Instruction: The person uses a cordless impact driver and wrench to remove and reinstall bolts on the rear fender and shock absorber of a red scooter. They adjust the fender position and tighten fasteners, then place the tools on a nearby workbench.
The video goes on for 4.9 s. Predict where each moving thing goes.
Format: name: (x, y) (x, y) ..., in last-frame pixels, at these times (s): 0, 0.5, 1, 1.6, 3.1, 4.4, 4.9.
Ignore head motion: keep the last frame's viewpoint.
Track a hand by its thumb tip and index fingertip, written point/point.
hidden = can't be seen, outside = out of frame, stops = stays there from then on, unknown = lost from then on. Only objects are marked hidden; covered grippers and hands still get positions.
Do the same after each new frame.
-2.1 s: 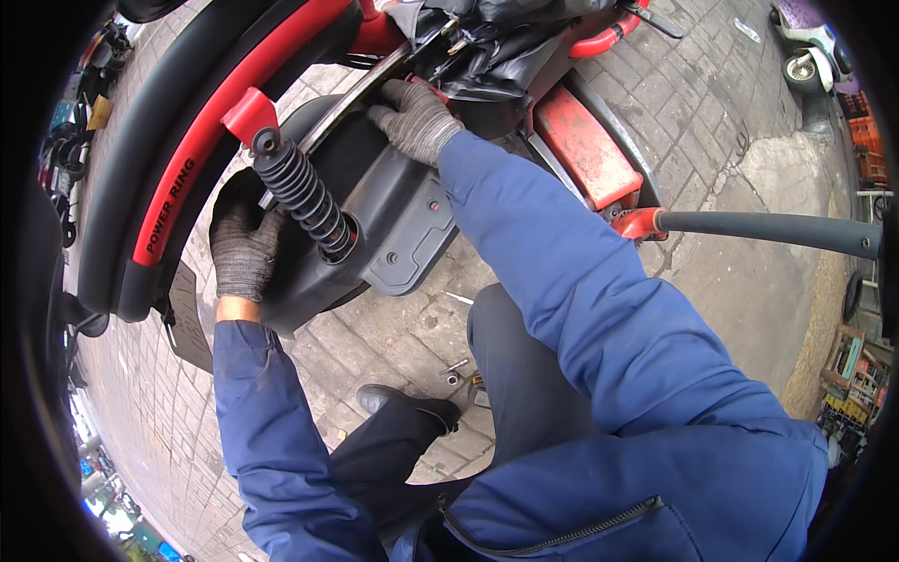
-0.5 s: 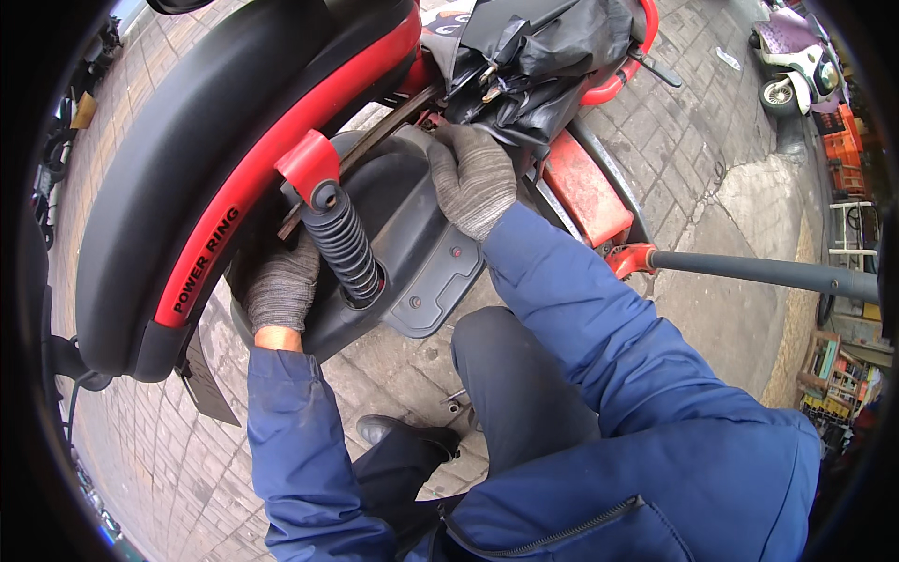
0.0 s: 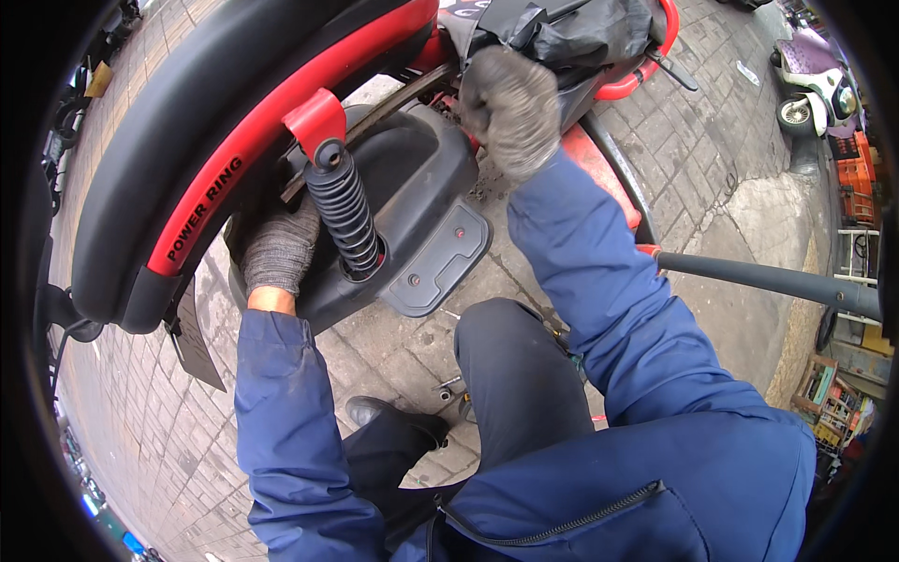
black plastic rear fender: (368, 218) (371, 220) (368, 218) (365, 215) (362, 233) (329, 250) (340, 245)
left hand: (317, 182)/(280, 170) (314, 183)/(279, 166) (316, 183)/(279, 167) (316, 176)/(283, 162) (316, 177)/(279, 158) (331, 303)/(331, 291) (365, 283)/(344, 281)
right hand: (472, 59)/(465, 98) (451, 146)/(469, 134) (451, 131)/(467, 134) (449, 123)/(460, 126) (421, 184)/(424, 213) (326, 369)/(317, 351) (427, 242)/(444, 212)

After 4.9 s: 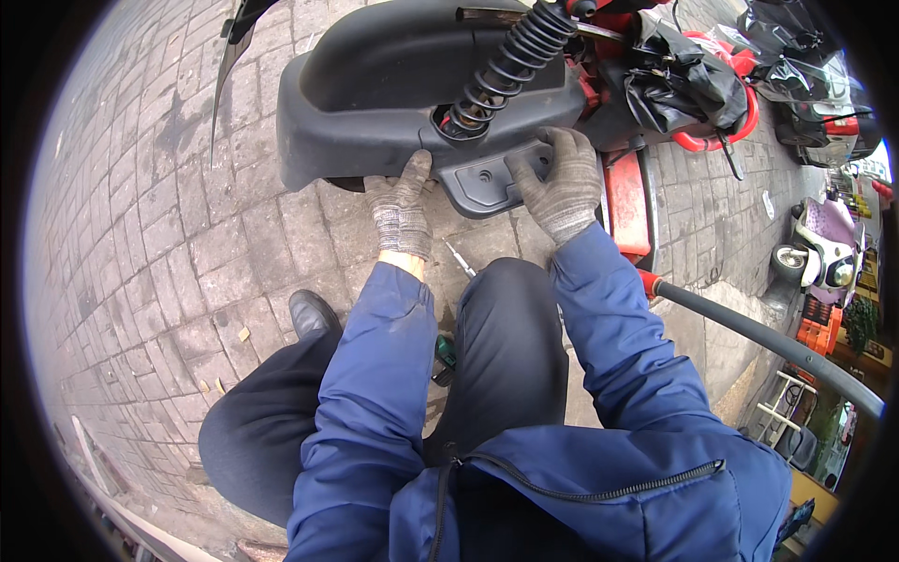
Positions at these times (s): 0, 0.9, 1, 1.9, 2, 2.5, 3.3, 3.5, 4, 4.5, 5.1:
black plastic rear fender: (428, 105) (412, 132) (414, 134) (430, 110) (429, 111) (425, 106) (425, 112) (423, 111) (420, 114) (430, 108) (430, 108)
silver adjustable wrench: hidden hidden hidden hidden hidden (655, 243) (480, 189) (506, 168) (565, 233) (517, 288) (503, 290)
left hand: (424, 157)/(391, 148) (416, 134)/(400, 141) (407, 131)/(401, 141) (430, 154)/(398, 143) (431, 154)/(397, 143) (444, 159)/(407, 144) (446, 160)/(428, 151) (444, 161)/(428, 153) (459, 167)/(444, 163) (403, 249)/(392, 244) (420, 257)/(415, 250)
right hand: (522, 149)/(553, 133) (545, 236)/(548, 243) (552, 270)/(558, 273) (570, 331)/(590, 327) (575, 335)/(592, 332) (705, 340)/(728, 307) (504, 264)/(516, 242) (525, 269)/(542, 245) (569, 311)/(580, 296) (531, 339)/(533, 339) (522, 354)/(534, 358)

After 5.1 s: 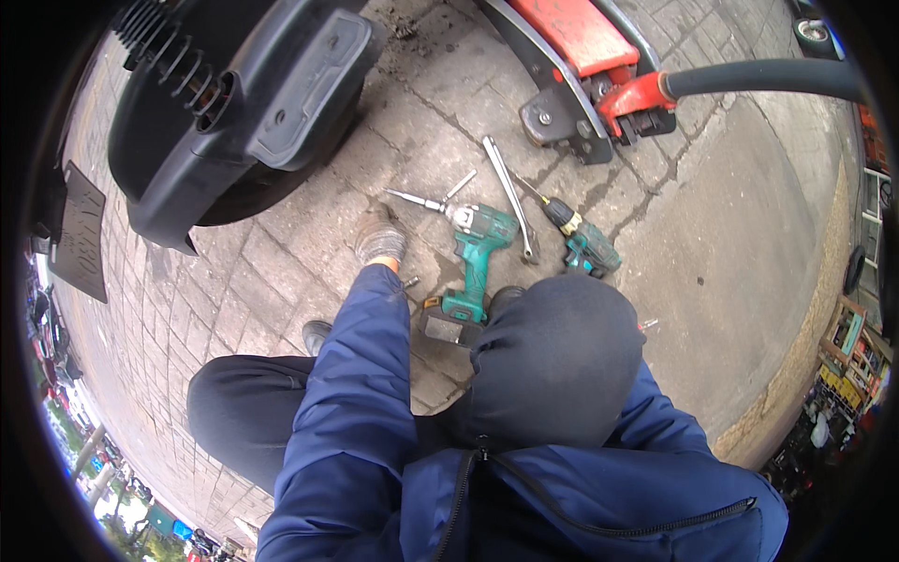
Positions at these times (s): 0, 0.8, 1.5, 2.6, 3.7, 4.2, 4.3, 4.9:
teal cordless drill with black chuck: (587, 243) (655, 152) outside outside outside outside stops
left hand: (391, 219)/(385, 215) (382, 187)/(371, 188) (281, 127)/(275, 117) (341, 106)/(344, 95) (280, 139)/(285, 148) (281, 143)/(279, 144) stops
right hand: (569, 261)/(589, 258) (638, 211)/(650, 148) (684, 38)/outside outside outside outside outside outside

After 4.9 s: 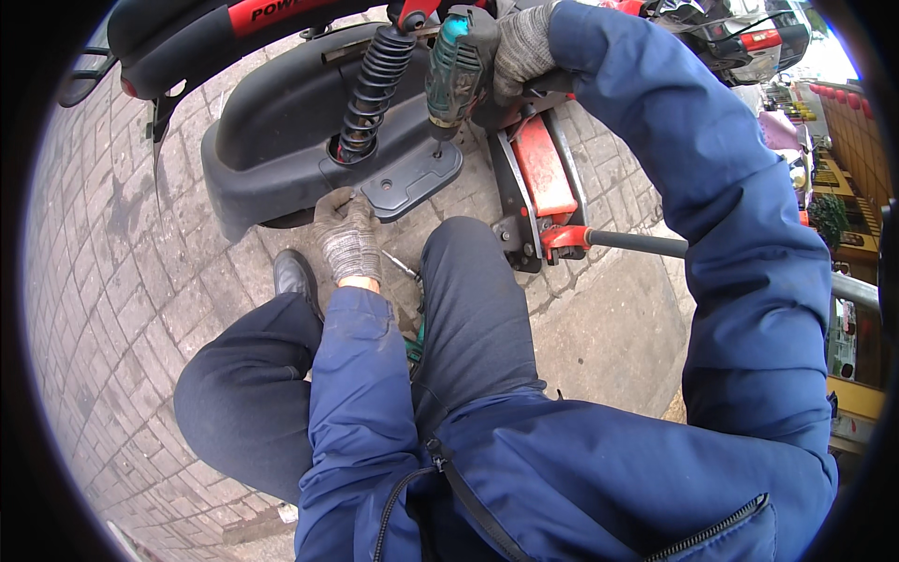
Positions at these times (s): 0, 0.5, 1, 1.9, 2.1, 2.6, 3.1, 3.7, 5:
teal cordless drill with black chuck: (459, 70) (472, 58) (478, 79) (422, 100) (410, 97) (396, 94) (389, 93) (385, 97) (480, 83)
left hand: (360, 197)/(350, 190) (370, 195)/(363, 186) (382, 189)/(377, 181) (382, 192)/(377, 177) (380, 193)/(372, 179) (361, 193)/(359, 194) (367, 192)/(365, 190) (365, 192)/(363, 187) (361, 192)/(358, 186)
right hand: (520, 110)/(493, 102) (503, 118)/(458, 100) (525, 127)/(476, 93) (480, 128)/(431, 112) (466, 123)/(421, 110) (440, 118)/(396, 112) (461, 120)/(410, 115) (477, 114)/(426, 114) (539, 117)/(490, 111)

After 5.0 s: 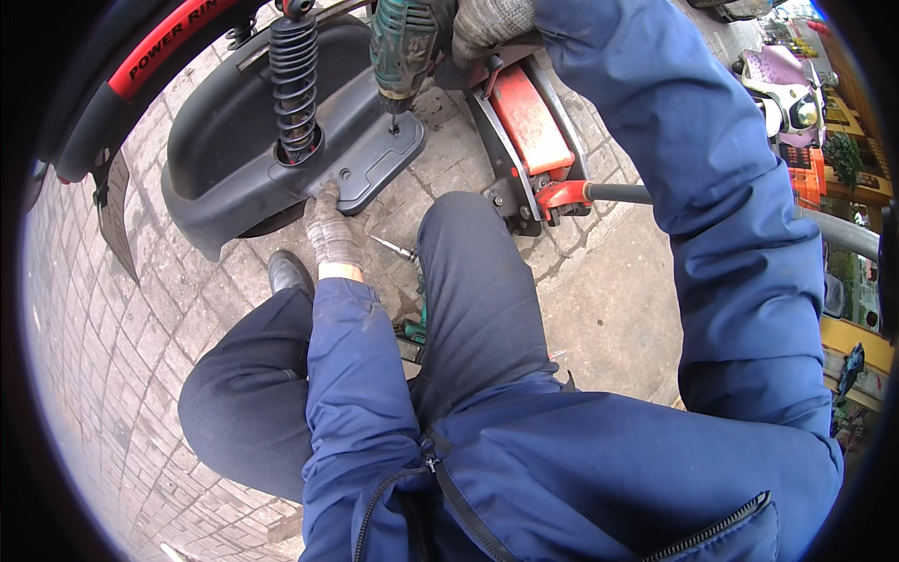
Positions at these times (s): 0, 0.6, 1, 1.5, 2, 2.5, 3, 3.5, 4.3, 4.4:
teal cordless drill with black chuck: (407, 45) (421, 49) (428, 47) (447, 42) (415, 47) (388, 49) (409, 44) (596, 166) hidden hidden
right hand: (485, 67)/(429, 73) (482, 72)/(422, 77) (486, 70)/(438, 67) (493, 69)/(443, 56) (466, 67)/(420, 58) (479, 74)/(431, 63) (487, 94)/(438, 77) (576, 198)/(594, 155) (436, 137)/(448, 128) (430, 136)/(439, 127)

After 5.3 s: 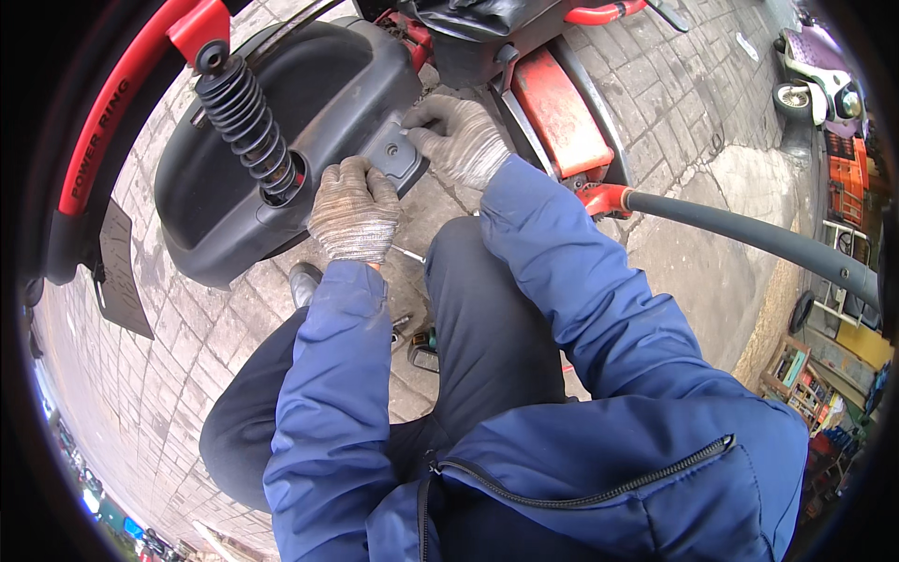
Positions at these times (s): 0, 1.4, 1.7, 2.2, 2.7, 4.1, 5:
silver adjustable wrench: (484, 232) (484, 232) (484, 232) (484, 232) (484, 232) (484, 232) (492, 268)
green impact wrench with silver nose: (427, 341) (427, 341) (427, 341) (427, 341) (427, 341) (427, 341) (461, 310)
steel sockets: (400, 330) (400, 330) (400, 330) (400, 330) (400, 330) (434, 306) (444, 314)
thin steel rod: (453, 245) (453, 245) (453, 245) (453, 245) (453, 245) (437, 293) (448, 308)
left hand: (373, 174)/(365, 168) (399, 190)/(380, 148) (396, 193)/(380, 155) (393, 195)/(379, 150) (382, 213)/(360, 182) (430, 279)/(434, 278) (451, 295)/(450, 294)
right hand: (408, 141)/(405, 128) (455, 198)/(450, 180) (465, 203)/(463, 187) (527, 230)/(525, 224) (528, 296)/(529, 295) (467, 290)/(463, 281) (492, 296)/(498, 278)

